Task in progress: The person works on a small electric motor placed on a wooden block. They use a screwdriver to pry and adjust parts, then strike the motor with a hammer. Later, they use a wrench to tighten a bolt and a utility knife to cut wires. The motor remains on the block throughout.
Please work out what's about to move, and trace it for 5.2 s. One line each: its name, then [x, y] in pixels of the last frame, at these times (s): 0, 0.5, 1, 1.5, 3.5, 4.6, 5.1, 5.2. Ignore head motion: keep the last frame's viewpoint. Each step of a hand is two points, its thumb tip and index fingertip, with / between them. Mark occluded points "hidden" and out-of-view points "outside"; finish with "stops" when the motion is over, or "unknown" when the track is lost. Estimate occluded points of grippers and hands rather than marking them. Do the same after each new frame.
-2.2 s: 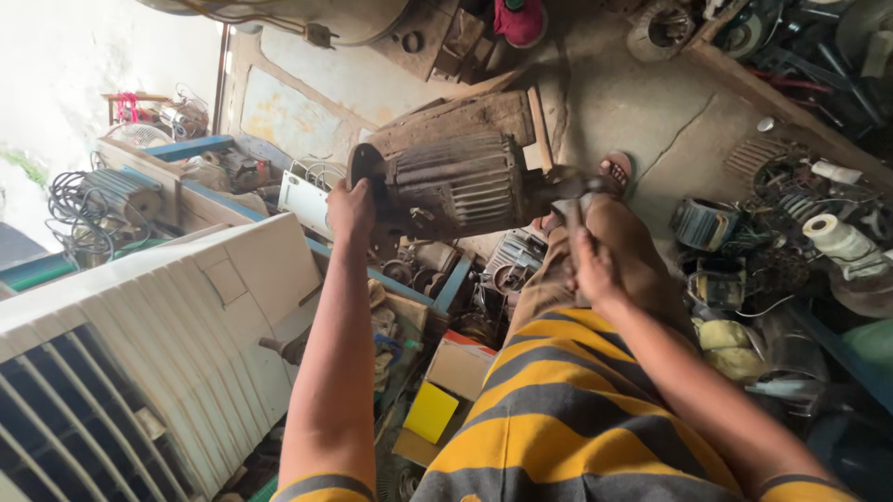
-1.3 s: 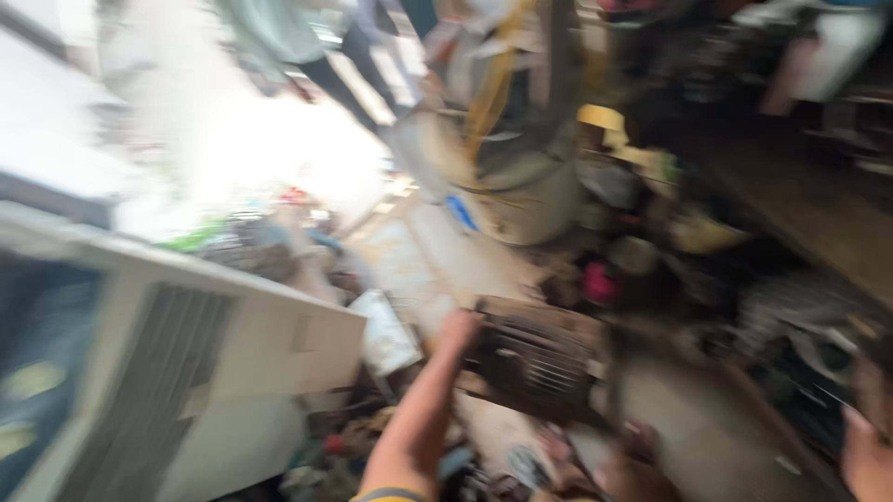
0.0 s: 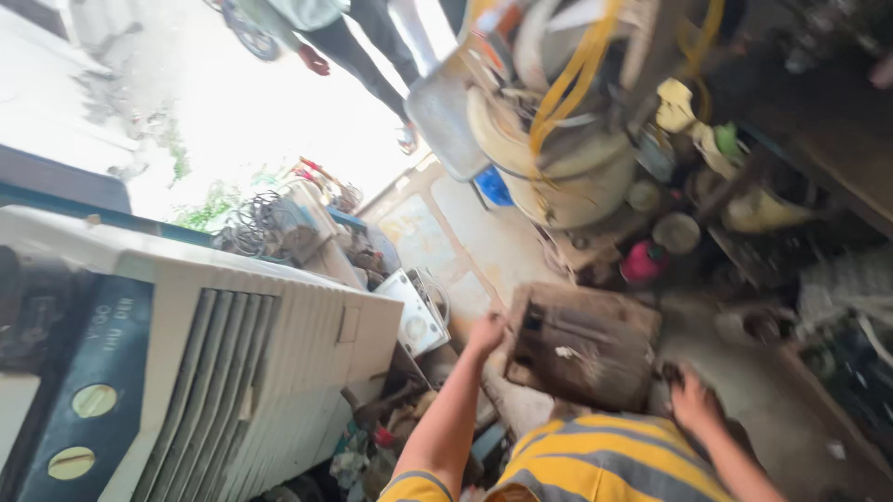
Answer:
rusty ribbed electric motor: [579, 356] [576, 351] [571, 359] [573, 356] [551, 349] stops
left hand: [516, 308]/[507, 310] [516, 328]/[515, 321] [510, 330]/[509, 326] [512, 321]/[505, 332] [625, 389]/[597, 326] [626, 383]/[603, 333] [632, 381]/[609, 332] [633, 382]/[611, 333]
right hand: [661, 364]/[667, 357] [643, 342]/[645, 336] [645, 378]/[634, 353] [649, 371]/[655, 363] unknown

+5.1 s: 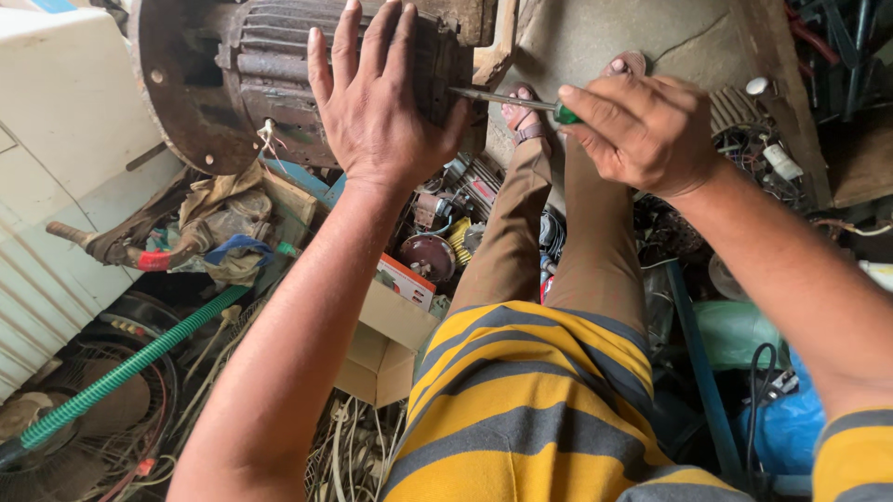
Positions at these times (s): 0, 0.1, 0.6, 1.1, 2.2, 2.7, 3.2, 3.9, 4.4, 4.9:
rusty ribbed electric motor: [290, 78] [290, 78] [298, 77] [293, 70] [277, 74] [272, 72] [267, 66] [279, 70] stops
green-handled screwdriver: [553, 109] [555, 108] [547, 124] [542, 109] [541, 162] [501, 172] [501, 171] [505, 178] stops
left hand: [460, 96]/[405, 1] [461, 97]/[409, 2] [465, 110]/[420, 22] [451, 93]/[409, 15] [432, 75]/outside [420, 61]/outside [425, 56]/outside [435, 69]/outside [439, 64]/outside [443, 66]/[409, 4]
right hand: [568, 120]/[561, 93] [572, 117]/[545, 102] [571, 134]/[552, 115] [556, 131]/[565, 94] [532, 170]/[553, 153] [505, 183]/[517, 159] [507, 183]/[516, 160] [535, 188]/[493, 176] [527, 196]/[517, 169] [519, 189]/[508, 173]

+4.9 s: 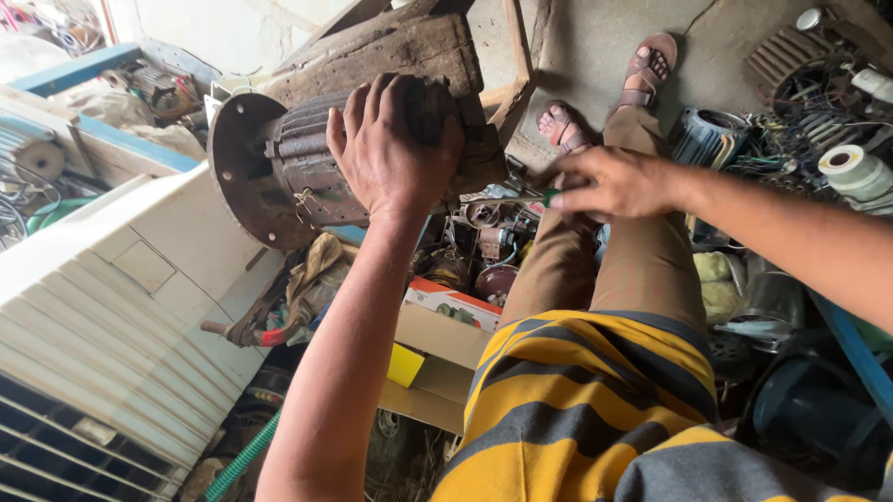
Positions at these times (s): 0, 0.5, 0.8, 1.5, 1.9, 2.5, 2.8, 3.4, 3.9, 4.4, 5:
rusty ribbed electric motor: [324, 160] [320, 160] [321, 159] [318, 158] [311, 148] stops
green-handled screwdriver: [541, 199] [536, 204] [535, 200] [532, 204] [536, 164] [522, 161] [521, 159] [512, 172] [518, 161] stops
left hand: [451, 117]/[410, 79] [445, 129]/[399, 84] [444, 120]/[401, 79] [444, 120]/[399, 79] [434, 105]/[398, 66] [429, 111]/[394, 71] stops
right hand: [559, 200]/[545, 187] [552, 202]/[529, 187] [549, 203]/[532, 184] [540, 215]/[518, 197] [547, 177]/[543, 158] [542, 166]/[525, 163] [540, 164]/[524, 163] [537, 185]/[517, 177] [540, 172]/[521, 169] [541, 171]/[523, 168] [544, 175]/[512, 162]

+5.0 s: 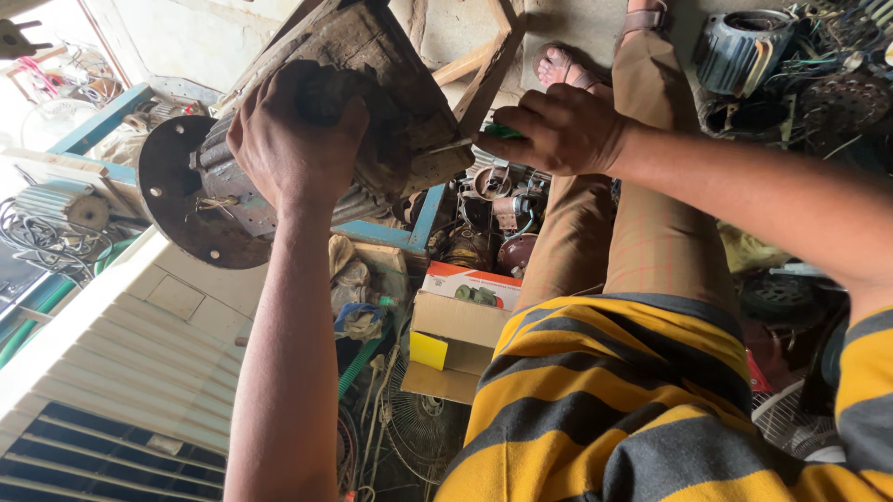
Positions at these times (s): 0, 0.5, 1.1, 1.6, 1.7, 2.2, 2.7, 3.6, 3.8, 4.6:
rusty ribbed electric motor: [246, 172] [247, 169] [247, 171] [254, 170] [254, 170] [253, 169] [253, 167] [261, 175] [255, 175] [275, 185]
green-handled screwdriver: [483, 135] [491, 153] [488, 145] [489, 141] [493, 137] [490, 137] [492, 155] [485, 144] [485, 140] [465, 81]
left hand: [358, 105]/[314, 71] [362, 103]/[313, 68] [363, 116]/[317, 79] [370, 112]/[317, 73] [370, 115]/[317, 74] [372, 123]/[315, 83] [372, 123]/[323, 88] [373, 140]/[319, 103] [372, 134]/[315, 94] [387, 144]/[339, 113]
right hand: [513, 145]/[473, 138] [493, 153]/[485, 150] [510, 158]/[469, 153] [500, 158]/[486, 137] [508, 153]/[493, 127] [516, 148]/[474, 145] [519, 161]/[486, 153] [515, 149]/[480, 142] [501, 149]/[486, 137] [476, 91]/[472, 63]

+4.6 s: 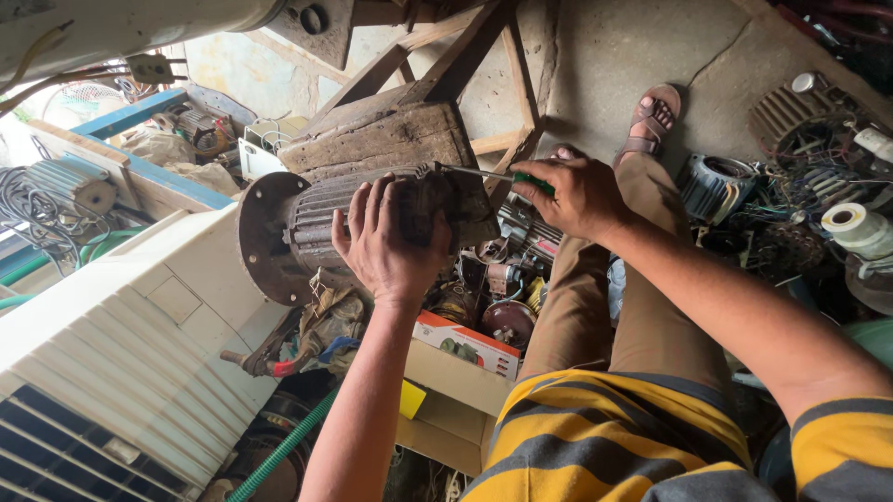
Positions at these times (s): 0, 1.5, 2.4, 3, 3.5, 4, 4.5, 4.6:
rusty ribbed electric motor: [338, 230] [347, 209] [352, 210] [354, 196] [336, 203] [347, 207] stops
green-handled screwdriver: [508, 179] [495, 138] [511, 135] [723, 120] outside hidden hidden hidden
left hand: [438, 215]/[405, 183] [459, 191]/[415, 152] [456, 186]/[410, 147] [450, 158]/[416, 126] [433, 169]/[381, 140] [516, 312]/[504, 304] [367, 305]/[377, 294] [316, 286]/[327, 273]
right hand: [516, 188]/[517, 166] [535, 133]/[491, 122] [522, 134]/[522, 110] [719, 109]/[724, 72] outside outside [709, 31]/[715, 11] [556, 125]/[558, 108]

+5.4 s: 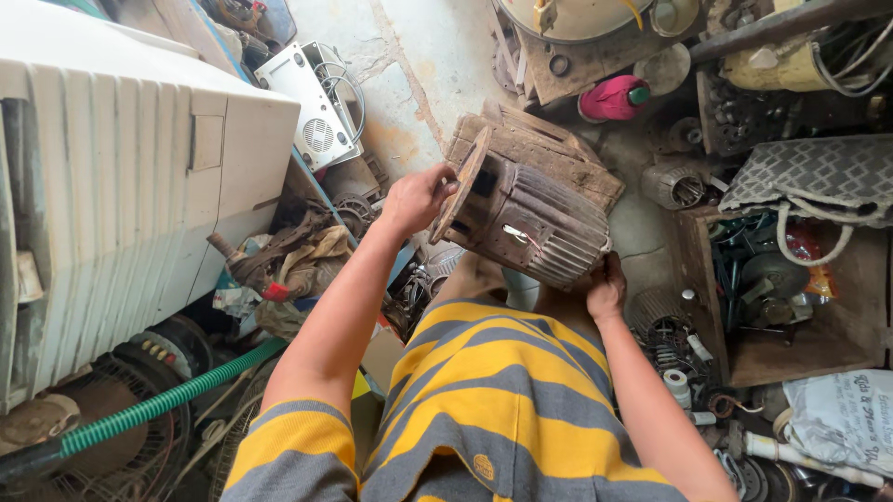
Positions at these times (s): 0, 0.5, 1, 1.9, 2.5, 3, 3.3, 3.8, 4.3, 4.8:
rusty ribbed electric motor: [530, 220] [526, 222] [503, 220] [496, 209] [467, 207] [461, 211] [467, 210] [471, 206] [461, 205] [490, 212]
wooden-handled hammer: outside outside outside [786, 285] [696, 314] [642, 299] [620, 326] [593, 343] [606, 300] [860, 395]
left hand: [458, 185]/[454, 174] [459, 179]/[453, 172] [457, 175]/[445, 182] [439, 160]/[429, 165] [401, 165]/[407, 179] [392, 171]/[397, 190] [397, 172]/[407, 183] [399, 166]/[408, 176] [386, 165]/[395, 186] [403, 155]/[428, 160]
right hand: [595, 251]/[591, 248] [588, 262]/[590, 244] [587, 226]/[560, 248] outside [670, 328]/[634, 321] [617, 311]/[587, 311] [598, 340]/[567, 345] [573, 350]/[544, 345] [575, 302]/[552, 301] [792, 397]/[796, 401]

